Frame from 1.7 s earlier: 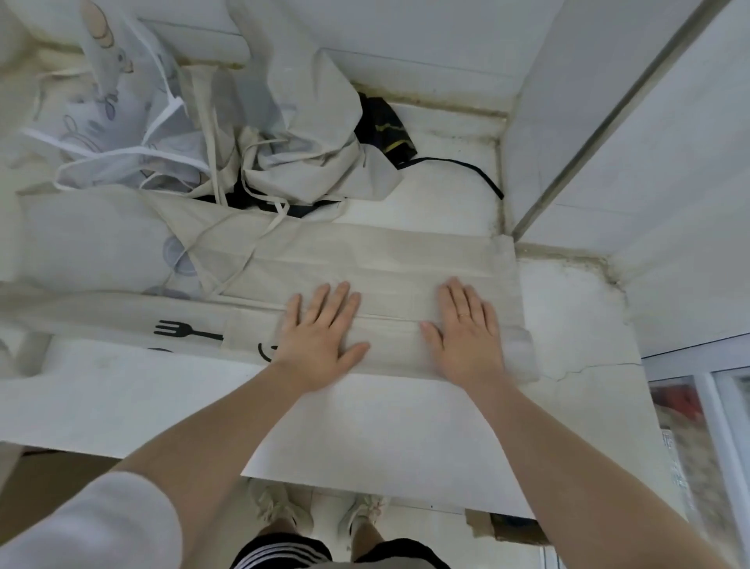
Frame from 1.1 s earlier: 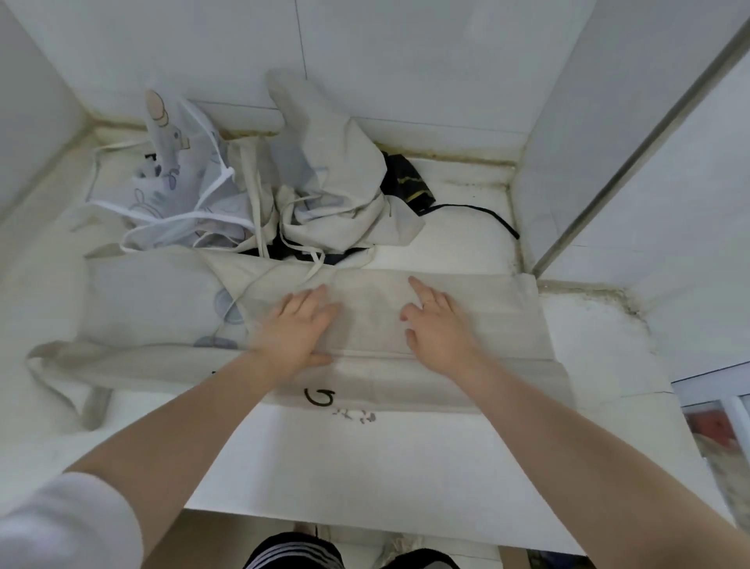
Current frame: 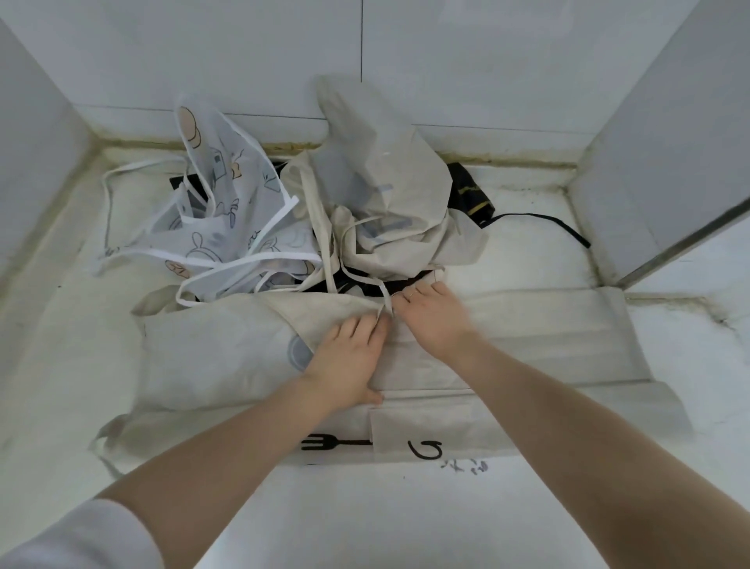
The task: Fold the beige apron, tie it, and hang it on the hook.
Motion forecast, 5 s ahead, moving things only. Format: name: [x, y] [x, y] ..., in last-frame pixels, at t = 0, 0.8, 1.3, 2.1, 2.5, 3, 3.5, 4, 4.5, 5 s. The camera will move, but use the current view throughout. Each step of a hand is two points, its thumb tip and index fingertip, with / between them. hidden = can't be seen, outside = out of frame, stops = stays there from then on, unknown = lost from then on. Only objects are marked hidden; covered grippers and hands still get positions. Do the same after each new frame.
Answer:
beige apron with black utensil print: [381, 370] [397, 407] [386, 406] [376, 408] [371, 404] [373, 414] [375, 413] [373, 413] [410, 393] [404, 400]
left hand: [387, 397]/[387, 308] [366, 269]/[344, 247] [372, 373]/[341, 327] [371, 403]/[342, 334] [324, 365]/[303, 347] [323, 325]/[321, 332] [326, 318]/[338, 324] [290, 364]/[309, 372] [234, 372]/[249, 333] [292, 341]/[304, 317]
right hand: [426, 331]/[414, 322] [377, 377]/[375, 360] [362, 343]/[364, 353] [392, 271]/[387, 276] [350, 383]/[391, 387] [365, 310]/[343, 327] [336, 338]/[343, 316] [329, 353]/[363, 304] [383, 342]/[406, 307] [378, 342]/[402, 309]

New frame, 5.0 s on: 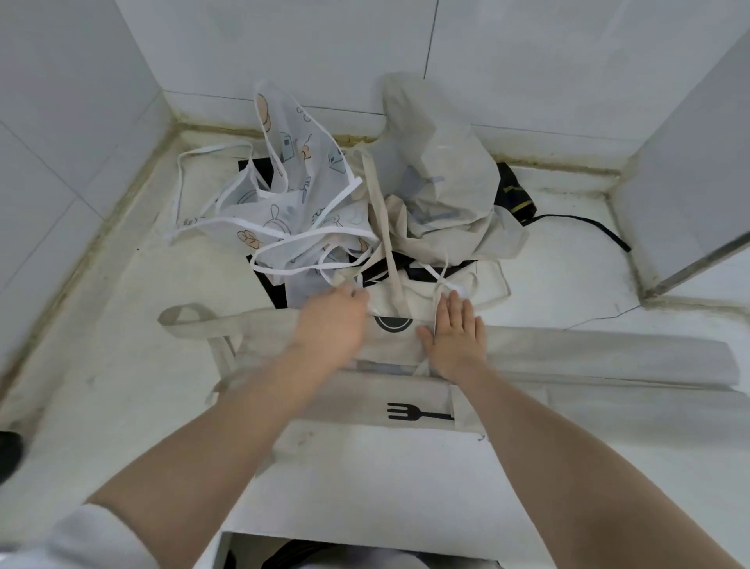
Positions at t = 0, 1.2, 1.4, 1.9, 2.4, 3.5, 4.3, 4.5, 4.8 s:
beige apron with black utensil print: [445, 375] [470, 373] [460, 376] [451, 356] [436, 346] [440, 353] [442, 355] [448, 357] [463, 358]
left hand: [349, 308]/[359, 289] [432, 373]/[438, 362] [416, 372]/[413, 369] [387, 385]/[407, 362] [361, 306]/[350, 301] [427, 338]/[398, 299] [585, 379]/[566, 371] [579, 379]/[564, 361] [583, 383]/[574, 363]
right hand: [421, 322]/[445, 294] [495, 397]/[466, 369] [471, 440]/[450, 384] [491, 354]/[476, 360] [464, 323]/[461, 313] [472, 329]/[477, 329] [579, 350]/[584, 345] [615, 357]/[624, 360] [692, 372]/[699, 367]

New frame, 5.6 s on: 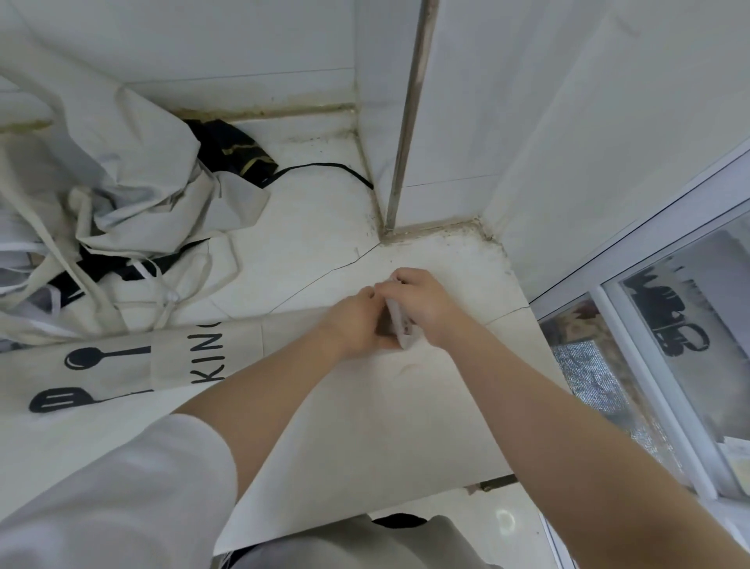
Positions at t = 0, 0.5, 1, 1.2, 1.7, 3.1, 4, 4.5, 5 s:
beige apron with black utensil print: [187, 355] [165, 361] [174, 356] [173, 359] [110, 376] [148, 375] [115, 378] [144, 362] [150, 352]
left hand: [403, 341]/[395, 305] [328, 328]/[326, 324] [339, 337]/[330, 327] [340, 338]/[324, 329] [309, 356]/[311, 342] [329, 356]/[324, 322] [262, 371]/[246, 339] [269, 377]/[262, 358] [247, 379]/[261, 359]
right hand: [375, 290]/[393, 296] [351, 311]/[338, 316] [371, 316]/[368, 280] [368, 318]/[377, 309] [292, 322]/[297, 315] [313, 305]/[325, 311] [262, 360]/[262, 327] [292, 337]/[300, 318] [258, 313]/[255, 349]

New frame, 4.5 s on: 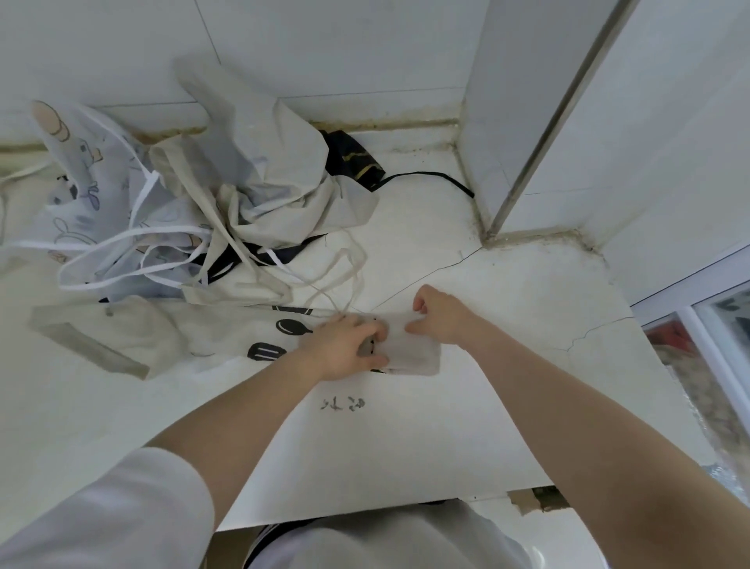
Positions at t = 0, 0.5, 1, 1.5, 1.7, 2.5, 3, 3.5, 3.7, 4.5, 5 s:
beige apron with black utensil print: [281, 337] [291, 327] [292, 329] [301, 327] [310, 321] [326, 327] [346, 343] [327, 320] [320, 315] [314, 308] [324, 301]
left hand: [386, 361]/[377, 344] [367, 360]/[374, 345] [326, 349]/[312, 337] [320, 339]/[328, 328] [325, 344]/[334, 339] [380, 366]/[348, 325] [384, 400]/[363, 334] [324, 322]/[325, 327] [309, 319]/[296, 336] [314, 302]/[299, 268] [315, 299]/[289, 267]
right hand: [406, 326]/[412, 310] [389, 300]/[384, 333] [333, 327]/[349, 335] [383, 319]/[374, 322] [388, 316]/[389, 322] [378, 347]/[383, 336] [403, 386]/[361, 335] [342, 328]/[360, 311] [331, 320]/[360, 310] [308, 273]/[314, 273] [333, 248]/[341, 254]

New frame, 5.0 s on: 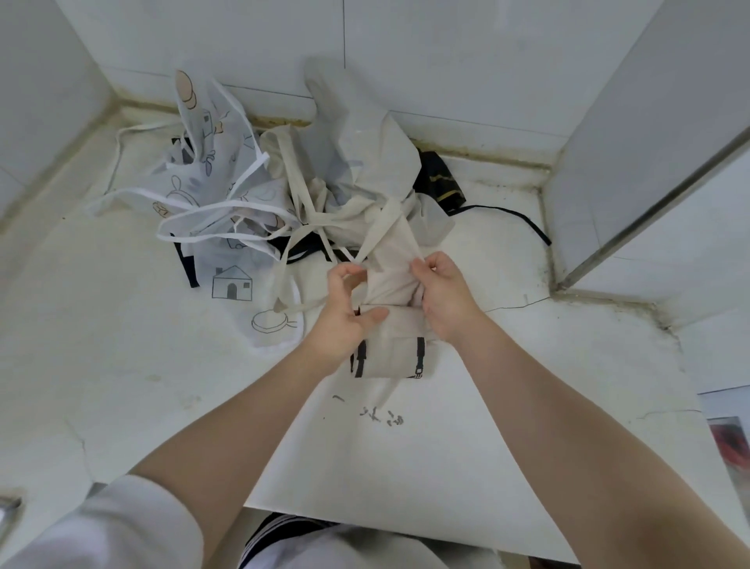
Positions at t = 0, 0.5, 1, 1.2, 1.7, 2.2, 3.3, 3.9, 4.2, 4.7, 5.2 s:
beige apron with black utensil print: [390, 311] [388, 338] [348, 337] [353, 327] [336, 298] [344, 273] [346, 252] [395, 259] [420, 252] [419, 262] [449, 267]
left hand: [384, 307]/[368, 271] [378, 349]/[392, 304] [333, 336]/[349, 311] [340, 319]/[366, 299] [323, 280]/[320, 259] [328, 255]/[346, 249] [323, 235]/[356, 209] [373, 273]/[407, 237] [398, 257]/[430, 208] [409, 235]/[410, 221] [447, 230]/[432, 240]
right hand: [410, 263]/[418, 271] [412, 241]/[409, 241] [482, 235]/[506, 230] [374, 302]/[361, 250] [390, 263]/[391, 252] [366, 301]/[361, 252] [356, 244]/[377, 235] [428, 255]/[441, 262] [454, 247]/[456, 248] [446, 249]/[450, 293] [461, 255]/[479, 271]

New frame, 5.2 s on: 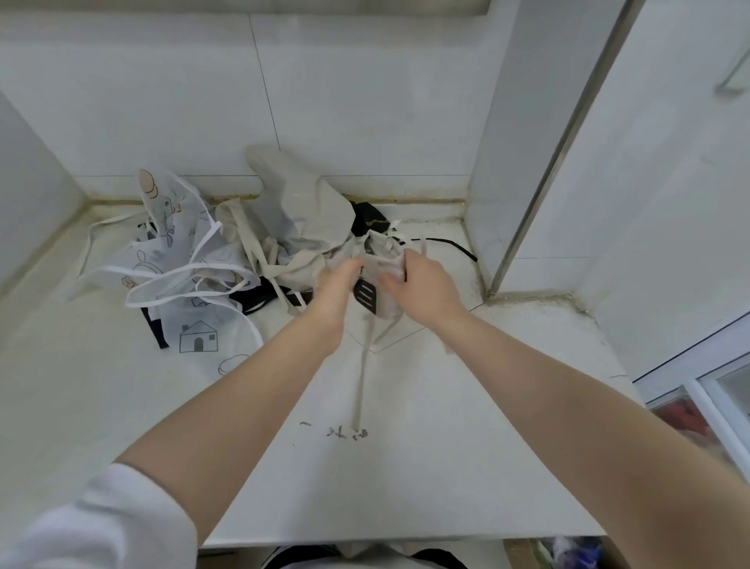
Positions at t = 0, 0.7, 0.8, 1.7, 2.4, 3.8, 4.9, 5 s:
beige apron with black utensil print: [375, 284] [391, 327] [391, 330] [363, 372] [368, 376] stops
left hand: [365, 254]/[361, 266] [392, 336]/[400, 332] [384, 338]/[393, 336] [345, 359]/[353, 371] [355, 359]/[351, 366] [357, 362]/[347, 359] [341, 363]/[348, 360] [343, 358]/[352, 358]
right hand: [383, 273]/[399, 282] [396, 347]/[390, 307] [401, 346]/[409, 324] [376, 387]/[377, 377] [366, 348]/[359, 338] [367, 372]/[375, 339] [391, 363]/[376, 361] [388, 363]/[381, 365]

